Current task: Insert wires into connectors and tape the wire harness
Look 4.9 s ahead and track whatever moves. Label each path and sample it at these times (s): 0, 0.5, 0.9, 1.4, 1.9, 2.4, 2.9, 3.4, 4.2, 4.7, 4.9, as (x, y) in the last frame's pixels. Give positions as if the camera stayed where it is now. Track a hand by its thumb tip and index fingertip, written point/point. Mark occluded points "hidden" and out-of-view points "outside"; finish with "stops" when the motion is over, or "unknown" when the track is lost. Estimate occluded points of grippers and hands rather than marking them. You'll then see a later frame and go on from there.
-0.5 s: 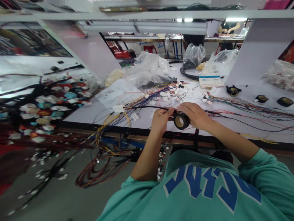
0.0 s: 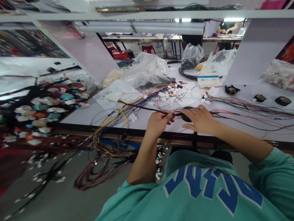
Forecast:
black tape roll: (187, 114) (178, 120) (179, 124) (184, 117) (180, 123) (183, 124) (189, 115) (184, 122) (190, 120) (187, 120) (185, 120)
partly taped wire harness with white connector: (175, 114) (176, 111) (175, 111) (178, 114) (177, 110) (178, 113) (182, 116) (180, 111) (182, 115) (183, 113) (184, 112)
left hand: (174, 114)/(175, 115) (172, 108)/(173, 109) (173, 107)/(172, 108) (177, 112)/(178, 115) (174, 104)/(176, 103) (178, 110)/(179, 113) (182, 115)/(183, 119) (178, 106)/(182, 106) (184, 113)/(184, 117) (182, 113)/(184, 114) (182, 109)/(183, 109)
right hand: (181, 124)/(180, 113) (182, 114)/(177, 113) (181, 132)/(176, 134) (183, 116)/(180, 114) (183, 117)/(180, 115) (187, 122)/(176, 122) (187, 116)/(185, 113) (186, 118)/(186, 117) (189, 130)/(185, 126) unknown

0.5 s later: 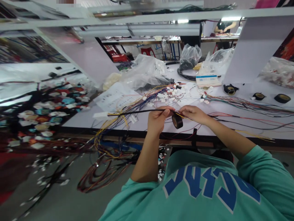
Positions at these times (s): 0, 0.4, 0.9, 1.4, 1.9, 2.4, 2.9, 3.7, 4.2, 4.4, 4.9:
black tape roll: (177, 120) (178, 124) (182, 118) (179, 123) (182, 124) (187, 116) (183, 122) (189, 120) (185, 120) (184, 120) (189, 125)
partly taped wire harness with white connector: (174, 111) (173, 111) (176, 114) (176, 110) (177, 113) (181, 116) (179, 111) (180, 115) (181, 114) (182, 112) (183, 115)
left hand: (170, 109)/(172, 110) (171, 107)/(171, 109) (175, 113)/(177, 115) (172, 104)/(175, 103) (177, 110)/(178, 113) (180, 115)/(181, 119) (176, 106)/(180, 106) (183, 113)/(183, 117) (181, 113)/(183, 114) (180, 109)/(181, 109) (186, 114)/(184, 117)
right hand: (181, 114)/(176, 114) (180, 132)/(175, 134) (182, 116)/(179, 115) (181, 117)/(179, 116) (186, 123)/(175, 122) (186, 116)/(184, 113) (185, 118)/(185, 117) (188, 130)/(184, 126) unknown

